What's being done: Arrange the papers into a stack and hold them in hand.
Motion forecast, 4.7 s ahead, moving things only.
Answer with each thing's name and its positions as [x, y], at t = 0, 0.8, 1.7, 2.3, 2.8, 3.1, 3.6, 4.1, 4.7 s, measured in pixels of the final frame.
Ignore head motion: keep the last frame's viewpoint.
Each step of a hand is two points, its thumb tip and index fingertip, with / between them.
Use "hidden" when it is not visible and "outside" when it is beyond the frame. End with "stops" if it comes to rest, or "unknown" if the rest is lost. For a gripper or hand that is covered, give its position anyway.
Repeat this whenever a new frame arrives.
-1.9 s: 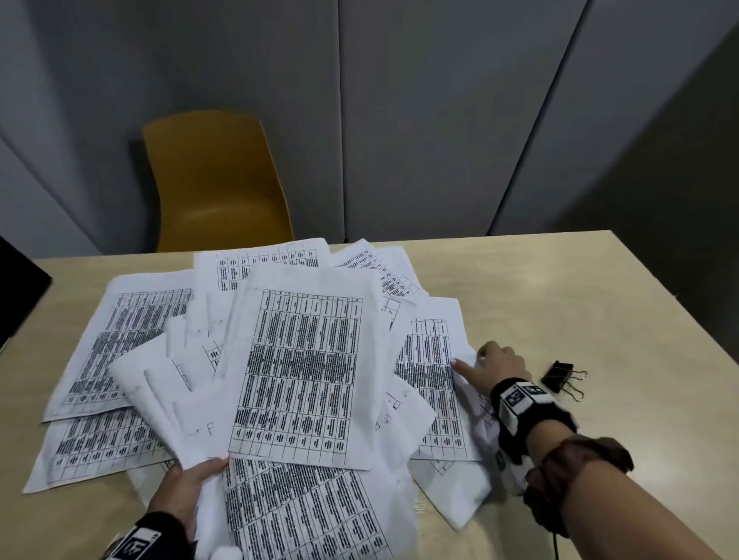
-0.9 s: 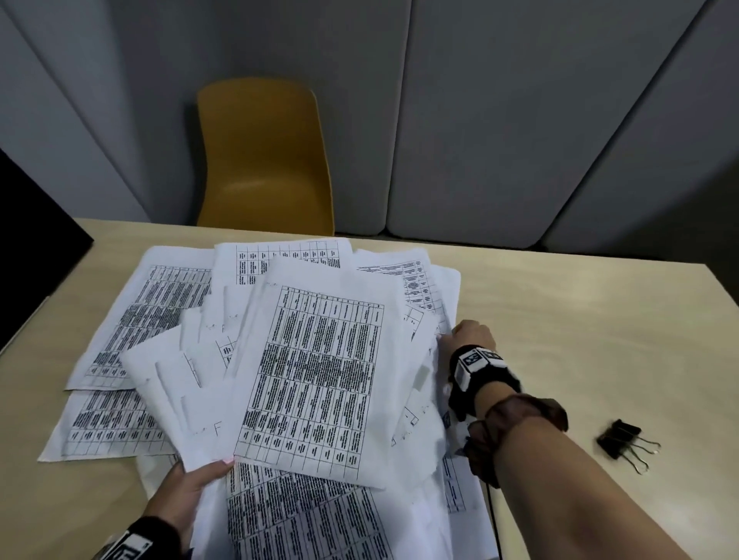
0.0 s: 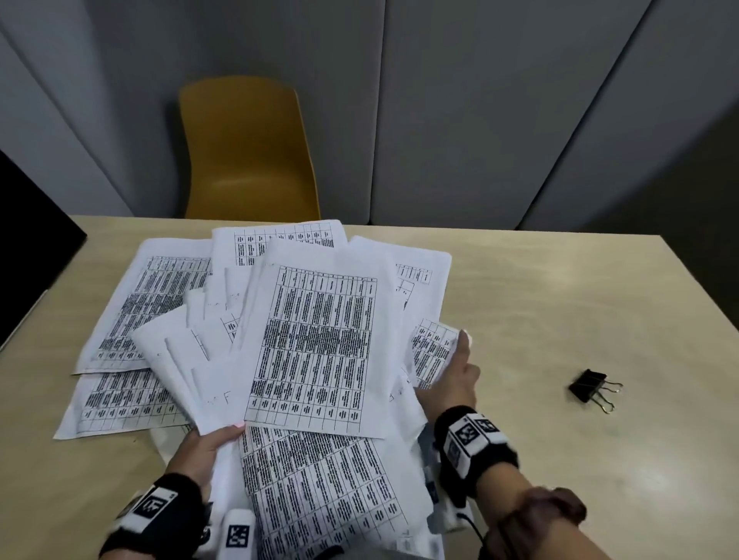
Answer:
stack of printed white papers: [303, 369] [324, 374] [324, 380] [331, 406] [324, 396] [344, 385] [391, 402] [410, 390] [383, 390]
left hand: [245, 424]/[243, 409] [251, 429]/[248, 417] [254, 423]/[241, 414] [252, 431]/[250, 421] [256, 420]/[250, 404] [282, 415]/[270, 393] [314, 398]/[306, 381] [229, 386]/[200, 362] [182, 396]/[109, 395]
right hand: [400, 376]/[463, 332] [494, 369]/[495, 371] [625, 261]/[609, 261] [427, 402]/[428, 385] [392, 393]/[426, 374] [411, 402]/[427, 394] [439, 414]/[453, 428] [481, 411]/[474, 423] [461, 395]/[460, 417]

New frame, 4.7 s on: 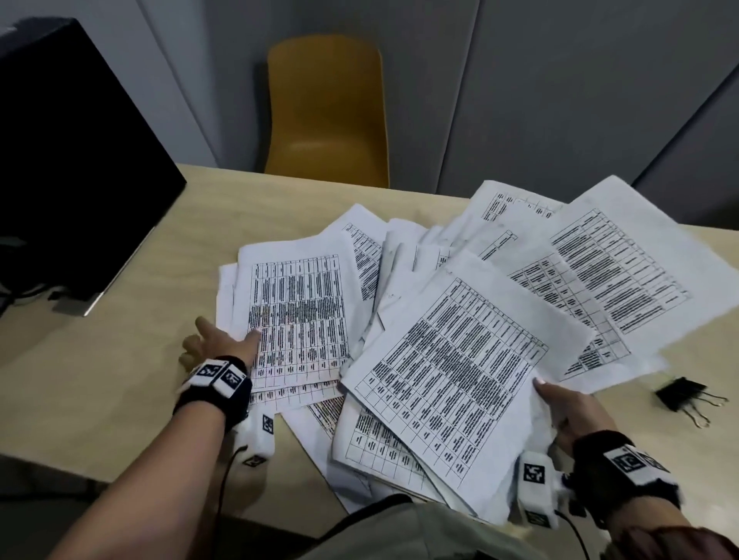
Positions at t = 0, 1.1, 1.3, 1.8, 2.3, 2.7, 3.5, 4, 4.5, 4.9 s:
stack of printed white papers: [450, 358] [454, 371] [451, 368] [438, 351] [442, 353] [447, 357] [467, 345] [465, 350] [464, 352] [460, 358]
left hand: [261, 333]/[203, 322] [194, 300]/[188, 299] [189, 283]/[181, 280] [343, 367]/[333, 357] [364, 387]/[364, 369] [350, 341]/[319, 322] [329, 379]/[279, 337] [355, 339]/[310, 299] [333, 331]/[333, 321] [231, 248]/[234, 235]
right hand: [533, 377]/[533, 397] [519, 388]/[561, 409] [521, 387]/[557, 407] [520, 388]/[554, 410] [524, 385]/[533, 393] [517, 385]/[528, 389] [541, 391]/[537, 397] [528, 394]/[534, 398] [520, 388]/[529, 406] [520, 385]/[534, 401]

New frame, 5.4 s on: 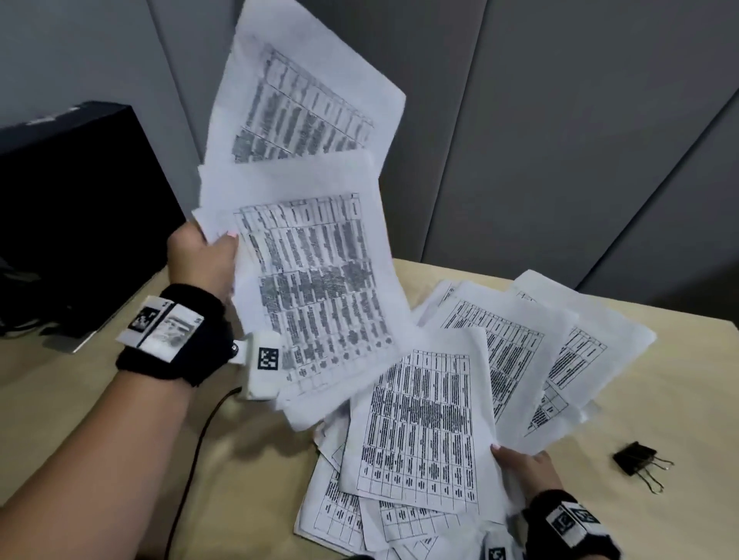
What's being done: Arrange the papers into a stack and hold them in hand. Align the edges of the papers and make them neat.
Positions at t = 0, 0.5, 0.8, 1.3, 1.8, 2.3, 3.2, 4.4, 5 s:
stack of printed white papers: [433, 398] [417, 413] [423, 422] [428, 388] [455, 230] [431, 272] [415, 317] [407, 328] [405, 326]
left hand: [233, 230]/[232, 214] [331, 382]/[338, 372] [368, 398]/[360, 391] [343, 388]/[339, 375] [342, 290]/[326, 265] [324, 320]/[317, 292] [335, 344]/[330, 316] [339, 343]/[323, 293] [317, 319]/[313, 321]
right hand: [497, 449]/[510, 462] [479, 445]/[498, 460] [452, 426]/[474, 431] [468, 422]/[496, 435] [478, 333]/[493, 317] [463, 354]/[474, 344] [460, 359]/[476, 329] [458, 353]/[474, 331] [492, 381]/[490, 371]

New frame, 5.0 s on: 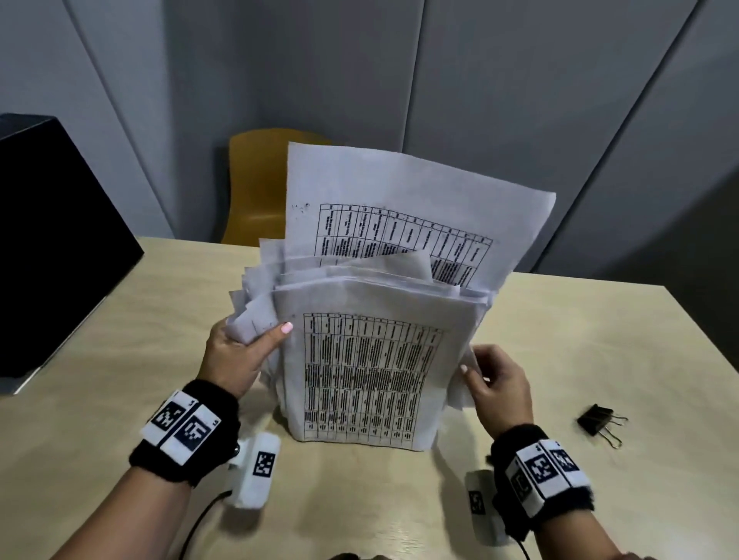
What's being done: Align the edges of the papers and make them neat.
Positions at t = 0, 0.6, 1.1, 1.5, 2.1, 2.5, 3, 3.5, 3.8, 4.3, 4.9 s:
stack of printed white papers: [375, 323] [376, 322] [379, 332] [368, 328] [375, 296] [372, 314] [374, 317] [366, 332] [373, 317] [370, 339] [377, 329]
left hand: [286, 327]/[282, 329] [287, 327]/[289, 329] [292, 340]/[292, 316] [276, 324]/[270, 323] [303, 306]/[289, 288] [322, 336]/[285, 276] [331, 337]/[307, 281] [311, 338]/[290, 296] [323, 322]/[307, 302] [328, 343]/[291, 287] [321, 321]/[315, 302]
right hand: [463, 366]/[460, 357] [473, 372]/[472, 367] [431, 394]/[435, 405] [478, 384]/[458, 310] [436, 323]/[443, 300] [430, 341]/[444, 307] [426, 338]/[434, 290] [420, 346]/[435, 310] [426, 334]/[436, 315] [423, 340]/[444, 304] [426, 332]/[434, 309]

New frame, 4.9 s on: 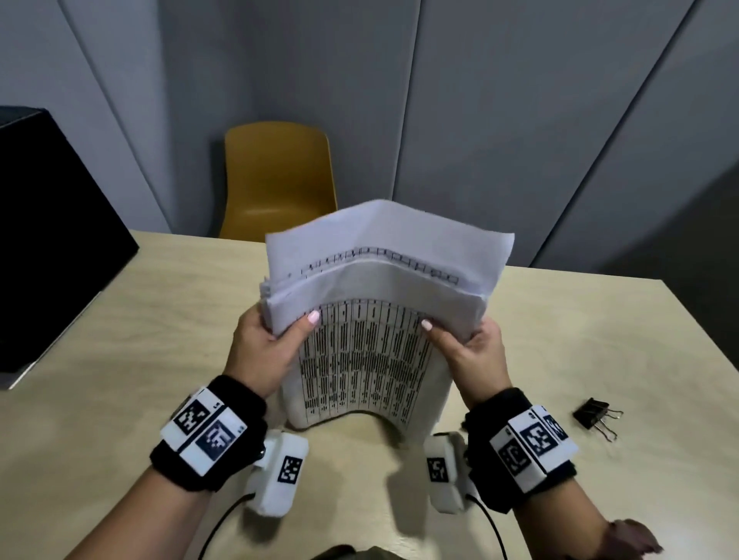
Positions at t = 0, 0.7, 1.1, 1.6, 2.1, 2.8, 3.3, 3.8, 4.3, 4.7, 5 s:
stack of printed white papers: [372, 323] [369, 345] [367, 341] [377, 338] [373, 343] [375, 346] [375, 350] [376, 339] [373, 339] [372, 343] [372, 348]
left hand: [316, 316]/[310, 296] [291, 298]/[296, 262] [296, 308]/[296, 261] [329, 316]/[321, 301] [324, 328]/[309, 295] [276, 266]/[279, 260] [278, 260]/[295, 270] [341, 310]/[316, 277] [326, 324]/[315, 296] [300, 313]/[287, 257] [293, 310]/[307, 262]
right hand: [421, 326]/[430, 303] [441, 309]/[458, 255] [441, 320]/[446, 269] [421, 335]/[430, 323] [421, 334]/[437, 310] [478, 272]/[468, 307] [477, 283]/[468, 311] [427, 328]/[445, 300] [428, 327]/[450, 296] [444, 319]/[489, 255] [443, 323]/[443, 271]

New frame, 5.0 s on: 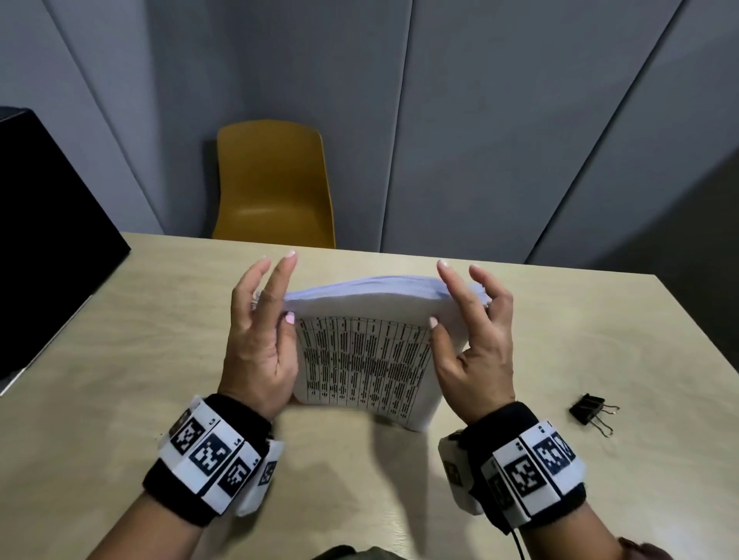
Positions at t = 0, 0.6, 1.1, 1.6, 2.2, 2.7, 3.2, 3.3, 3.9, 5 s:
stack of printed white papers: [367, 349] [370, 340] [371, 343] [372, 346] [351, 339] [389, 343] [370, 358] [369, 369] [365, 350] [363, 356]
left hand: [287, 312]/[300, 263] [318, 316]/[311, 296] [303, 318]/[273, 265] [293, 308]/[302, 263] [295, 316]/[294, 307] [264, 343]/[274, 321] [296, 366]/[294, 342] [296, 369]/[289, 338] [292, 347]/[288, 328] [278, 303]/[270, 308]
right hand: [438, 323]/[438, 271] [420, 333]/[417, 331] [434, 325]/[467, 283] [456, 320]/[447, 279] [438, 352]/[510, 317] [458, 368]/[445, 345] [436, 377]/[443, 354] [439, 378]/[447, 341] [432, 373]/[435, 353] [461, 319]/[462, 331]

